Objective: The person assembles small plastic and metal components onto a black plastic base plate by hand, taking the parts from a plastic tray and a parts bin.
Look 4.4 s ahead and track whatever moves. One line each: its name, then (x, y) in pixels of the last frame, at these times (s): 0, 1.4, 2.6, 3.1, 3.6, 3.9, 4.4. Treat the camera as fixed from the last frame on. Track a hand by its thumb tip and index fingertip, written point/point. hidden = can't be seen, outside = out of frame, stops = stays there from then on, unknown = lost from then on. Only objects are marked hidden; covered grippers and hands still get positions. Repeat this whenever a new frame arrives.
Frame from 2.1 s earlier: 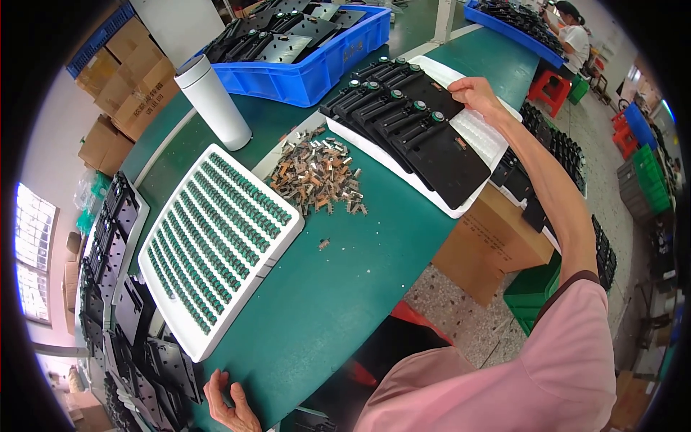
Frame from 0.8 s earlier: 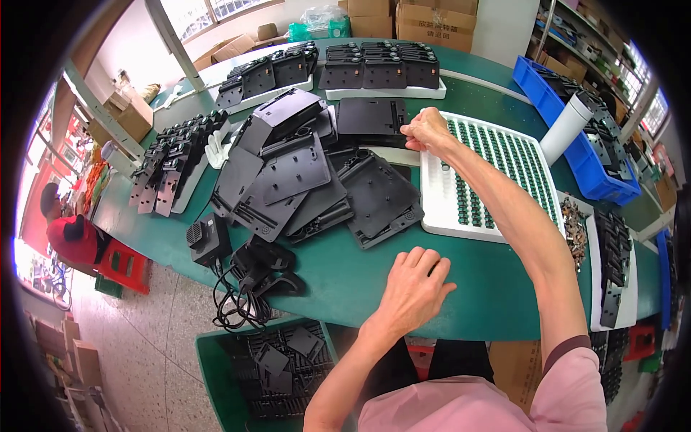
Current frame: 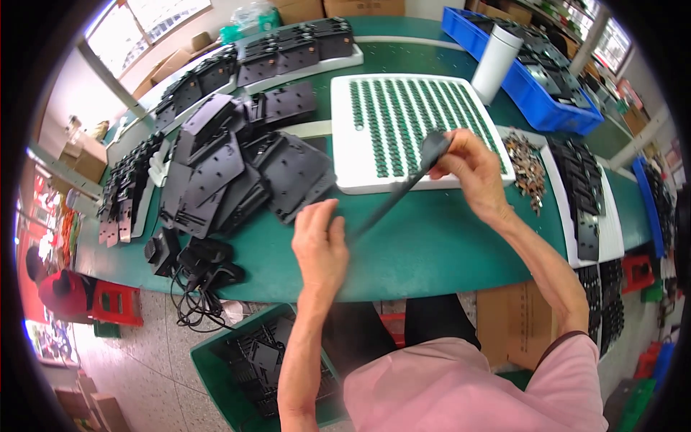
black plastic base plate: (397, 192) (380, 256) (399, 264) stops
round green and silver component: hidden (363, 125) (410, 217) stops
left hand: (335, 220)/(333, 203) (376, 235)/(369, 214) (379, 240)/(371, 225) (379, 239)/(370, 224) unknown
right hand: (439, 158)/(438, 152) (364, 129)/(357, 123) (414, 219)/(410, 213) (415, 225)/(410, 215) (412, 226)/(411, 217) (416, 224)/(417, 214) (414, 225)/(411, 218)

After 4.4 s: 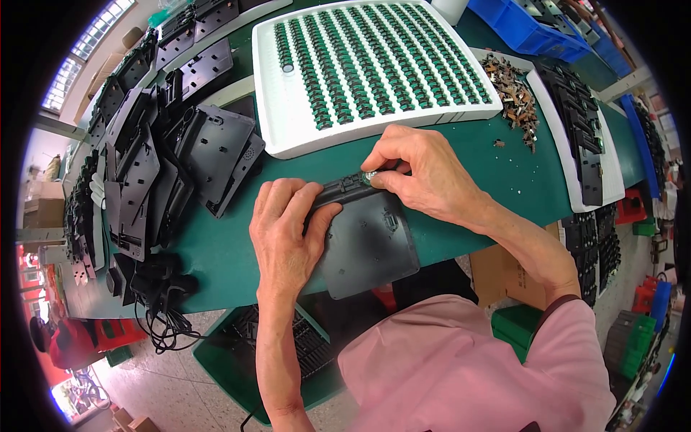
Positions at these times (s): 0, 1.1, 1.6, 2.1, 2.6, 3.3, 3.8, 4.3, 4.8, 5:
small copper and metal clip: (499, 144) (496, 143) (449, 171) (424, 193) (414, 199) (402, 202) (391, 221) stops
right hand: (376, 179)/(371, 170) (500, 146)/(495, 132) (450, 173)/(431, 166) (425, 193)/(412, 185) (421, 198)/(409, 191) (408, 207)/(407, 199) (399, 211)/(394, 216) (398, 222)/(387, 217) (398, 229)/(385, 217) (400, 229)/(389, 216)

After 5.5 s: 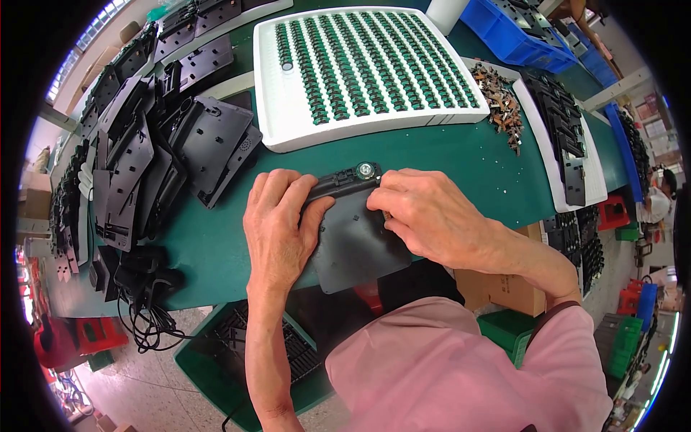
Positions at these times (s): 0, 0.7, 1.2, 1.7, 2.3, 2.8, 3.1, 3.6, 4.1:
black plastic base plate: (360, 229) (357, 224) (359, 222) (366, 226) (369, 230) (379, 225) (443, 211) (613, 169) (596, 156)
round green and silver component: (365, 171) (359, 164) (356, 159) (363, 164) (367, 169) (372, 163) (427, 147) (594, 119) (594, 131)
small copper and metal clip: (385, 215) (382, 208) (381, 204) (384, 208) (386, 212) (392, 204) (443, 192) (599, 155) (595, 156)
left hand: (325, 200)/(312, 182) (321, 196)/(306, 179) (317, 197)/(301, 179) (322, 201)/(309, 182) (326, 204)/(313, 180) (320, 196)/(298, 172) (283, 185)/(279, 166) (246, 185)/(243, 177) (246, 188)/(239, 181)
right hand: (397, 226)/(390, 215) (401, 220)/(399, 198) (403, 241)/(390, 202) (401, 228)/(391, 205) (399, 223)/(398, 211) (405, 216)/(396, 204) (457, 206)/(442, 192) (604, 169)/(596, 156) (596, 162)/(594, 153)

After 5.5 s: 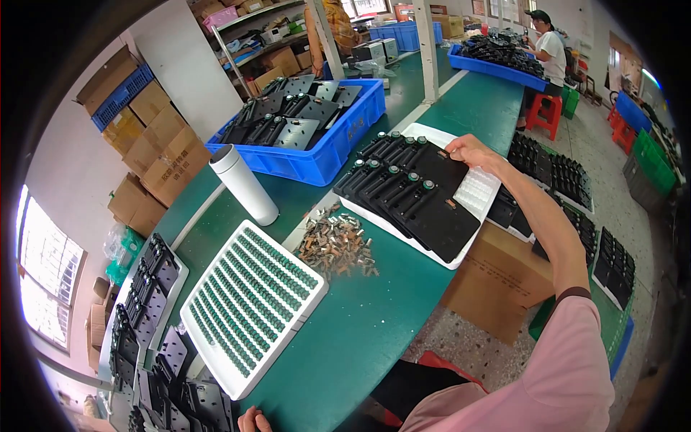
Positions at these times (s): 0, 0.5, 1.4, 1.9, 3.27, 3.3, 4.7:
black plastic base plate: (208, 405) (208, 405) (208, 405) (217, 399) (309, 402) (309, 402) (296, 405)
left hand: (256, 414)/(253, 409) (256, 411)/(254, 406) (283, 400)/(269, 396) (285, 400)/(271, 398) (259, 410)/(254, 404) (262, 409)/(256, 404) (284, 397)/(269, 390)
right hand: (449, 157)/(444, 155) (457, 144)/(452, 140) (227, 368)/(218, 361) (221, 380)/(216, 365) (324, 387)/(328, 379) (324, 387)/(328, 379) (219, 333)/(215, 329)

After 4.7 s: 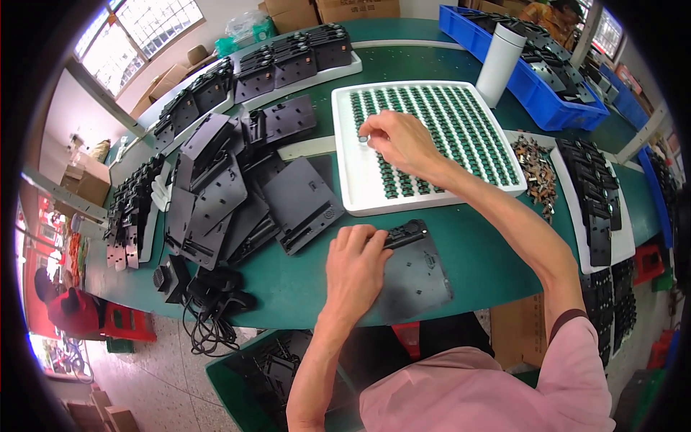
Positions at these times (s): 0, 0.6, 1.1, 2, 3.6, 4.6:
black plastic base plate: (408, 270) (403, 275) (409, 285) hidden hidden (411, 287)
round green and silver component: (364, 138) (365, 134) (400, 204) (414, 238) stops
right hand: (372, 141)/(367, 134) (370, 132)/(370, 131) (404, 204)/(395, 196) (418, 241)/(416, 231) (421, 239)/(417, 228) (426, 239)/(422, 229)

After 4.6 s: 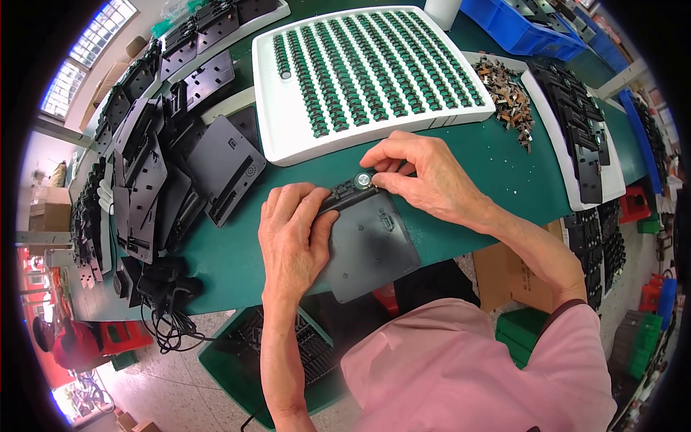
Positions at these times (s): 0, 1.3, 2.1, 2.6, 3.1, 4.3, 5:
round green and silver component: (363, 180) (367, 180) (350, 186) (349, 185) (348, 186) hidden (356, 184)
small copper and metal clip: hidden hidden hidden (492, 123) (494, 133) (446, 174) (442, 171)
left hand: (332, 215)/(325, 194) (334, 214)/(329, 193) (320, 218)/(314, 199) stops
right hand: (377, 179)/(371, 168) (306, 80)/(300, 68) (510, 143)/(505, 126) (496, 134)/(495, 124) (498, 137)/(498, 133) (457, 181)/(448, 168) (451, 171)/(449, 169)

